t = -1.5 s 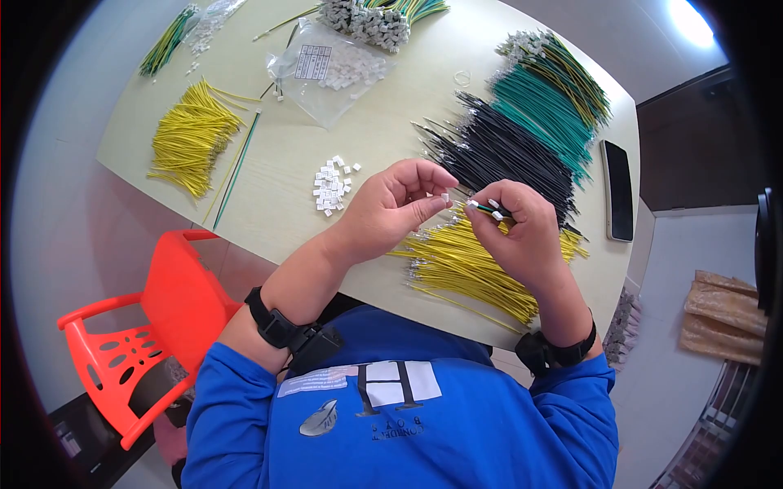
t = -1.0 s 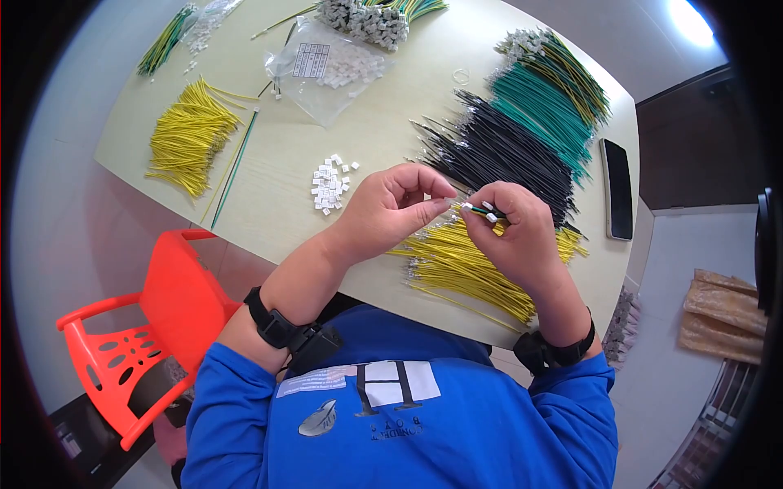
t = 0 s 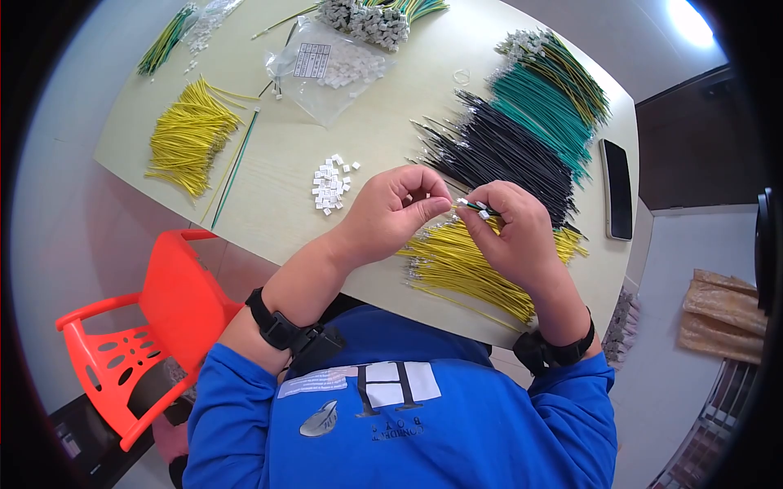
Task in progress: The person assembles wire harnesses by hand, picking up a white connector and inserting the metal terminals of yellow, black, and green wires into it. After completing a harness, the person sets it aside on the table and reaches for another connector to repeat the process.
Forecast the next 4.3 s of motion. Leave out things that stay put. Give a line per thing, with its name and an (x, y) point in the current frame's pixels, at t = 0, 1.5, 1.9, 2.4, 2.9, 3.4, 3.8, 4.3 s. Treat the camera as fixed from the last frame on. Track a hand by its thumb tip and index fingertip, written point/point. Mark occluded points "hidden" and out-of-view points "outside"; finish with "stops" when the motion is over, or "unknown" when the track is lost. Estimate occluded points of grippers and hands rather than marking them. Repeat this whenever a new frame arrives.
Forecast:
small bunch of wire harnesses: (482, 209) (497, 137) (511, 200) (502, 217) (494, 221) (488, 224) (490, 222) (488, 214)
yellow wire: (499, 224) (511, 219) (493, 209) (481, 211) hidden hidden hidden hidden
black wire: hidden hidden (528, 208) (517, 219) (509, 223) (504, 224) stops
right hand: (464, 211)/(472, 204) (489, 140)/(500, 131) (490, 193)/(493, 187) (477, 213)/(480, 208) (472, 215)/(475, 210) (468, 218)/(470, 211) (468, 214)/(469, 208) (463, 210)/(468, 206)

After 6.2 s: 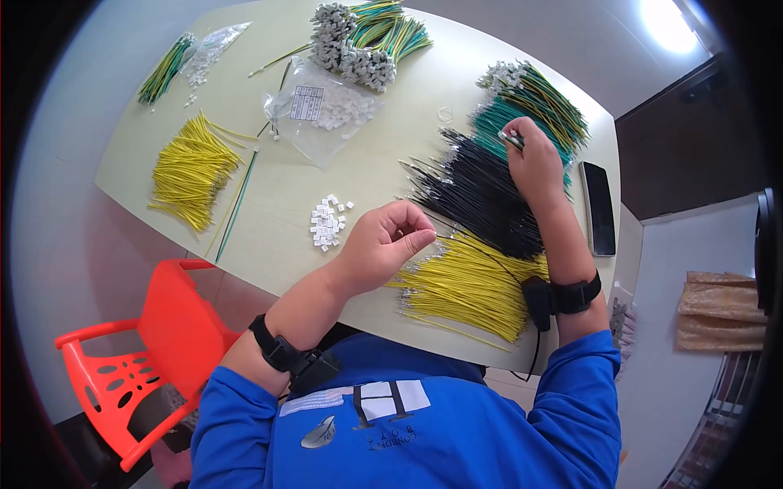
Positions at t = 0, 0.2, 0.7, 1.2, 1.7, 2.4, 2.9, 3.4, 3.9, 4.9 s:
small bunch of wire harnesses: (514, 139) (515, 161) (480, 239) (482, 245) (471, 250) (464, 257) (471, 245) (470, 244) (466, 248) (470, 241)
black wire: (492, 258) (492, 258) (487, 238) (488, 242) (481, 249) (472, 259) (472, 274) (471, 274) (466, 279) (468, 269)
green wire: hidden (522, 158) (491, 238) (492, 238) (483, 240) stops
right hand: (507, 142)/(508, 132) (503, 156)/(503, 146) (459, 231)/(460, 228) (456, 235)/(457, 230) (448, 239)/(452, 237) (443, 245)/(450, 246) (450, 240)/(453, 236) (450, 240)/(452, 236) (451, 245)/(448, 242) (451, 235)/(451, 232)

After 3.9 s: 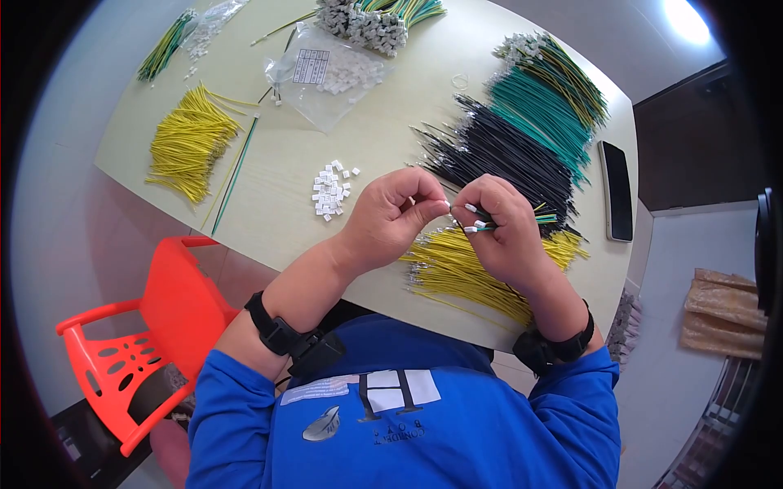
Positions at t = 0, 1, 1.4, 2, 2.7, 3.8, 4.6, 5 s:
small bunch of wire harnesses: (483, 220) (488, 212) (490, 213) (488, 212) (488, 212) (585, 190) (509, 214) (511, 225)
white connector: (447, 204) (442, 194) (448, 204) (446, 200) (446, 200) (555, 170) hidden hidden
left hand: (444, 209)/(438, 208) (438, 203)/(435, 200) (441, 206)/(437, 203) (438, 204)/(433, 203) (443, 205)/(434, 205) (373, 157)/(369, 156) (362, 176)/(355, 170) (428, 198)/(434, 185)
right hand: (466, 216)/(465, 212) (467, 205)/(468, 201) (458, 210)/(468, 206) (458, 207)/(466, 205) (457, 206)/(463, 202) (558, 192)/(560, 178) (501, 217)/(500, 210) (502, 226)/(492, 208)

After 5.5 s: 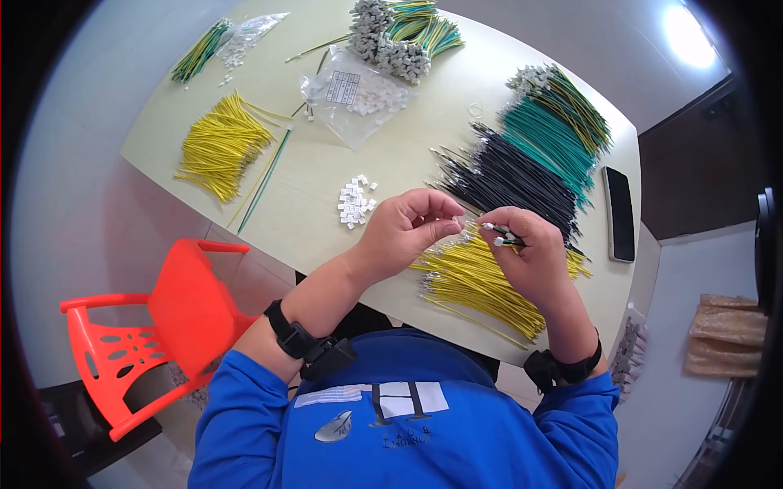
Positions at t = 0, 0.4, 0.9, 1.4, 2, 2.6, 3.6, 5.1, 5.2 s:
small bunch of wire harnesses: (507, 237) (502, 237) (496, 240) (497, 242) (497, 242) (491, 244) (487, 239) (503, 187) (500, 184)
yellow wire: (524, 244) (519, 243) (513, 247) (512, 248) (512, 250) (507, 251) (505, 250) (497, 258) (500, 256)
left hand: (453, 229)/(458, 214) (449, 230)/(454, 217) (452, 220)/(460, 212) (449, 228)/(456, 217) (451, 232)/(456, 220) (452, 237)/(455, 230) (455, 234)/(452, 232) (438, 229)/(441, 227) (440, 230)/(443, 229)
right hand: (491, 235)/(485, 222) (484, 233)/(484, 225) (481, 242)/(480, 230) (479, 244)/(479, 233) (478, 244)/(480, 234) (476, 248)/(477, 236) (479, 242)/(478, 233) (494, 190)/(501, 183) (493, 188)/(498, 181)

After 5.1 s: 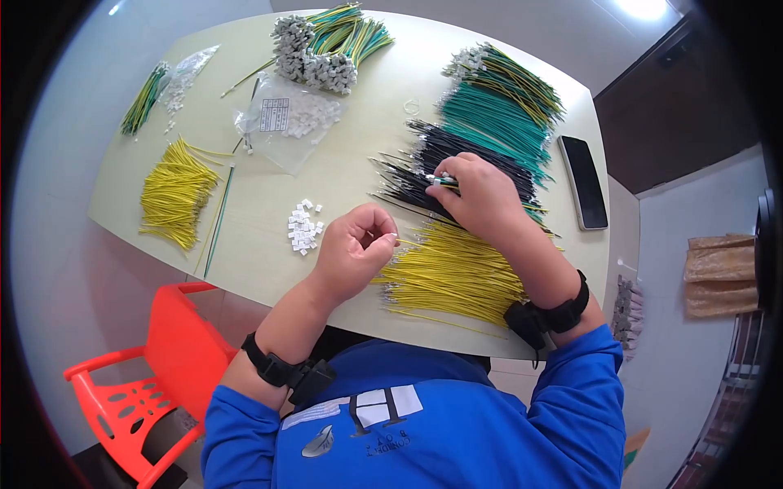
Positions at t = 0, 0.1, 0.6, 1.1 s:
small bunch of wire harnesses: (448, 182) (445, 180) (470, 201) (461, 237)
white connector: (396, 237) (399, 237) (397, 225) (393, 220)
yellow wire: (453, 257) (456, 254) (455, 241) (445, 236)
black wire: hidden hidden (489, 201) (475, 232)
left hand: (387, 240)/(388, 238) (389, 240)/(391, 238) (390, 228)/(393, 227) (386, 219)/(390, 221)
right hand: (439, 187)/(446, 178) (439, 185)/(443, 177) (461, 195)/(453, 182) (443, 232)/(436, 225)

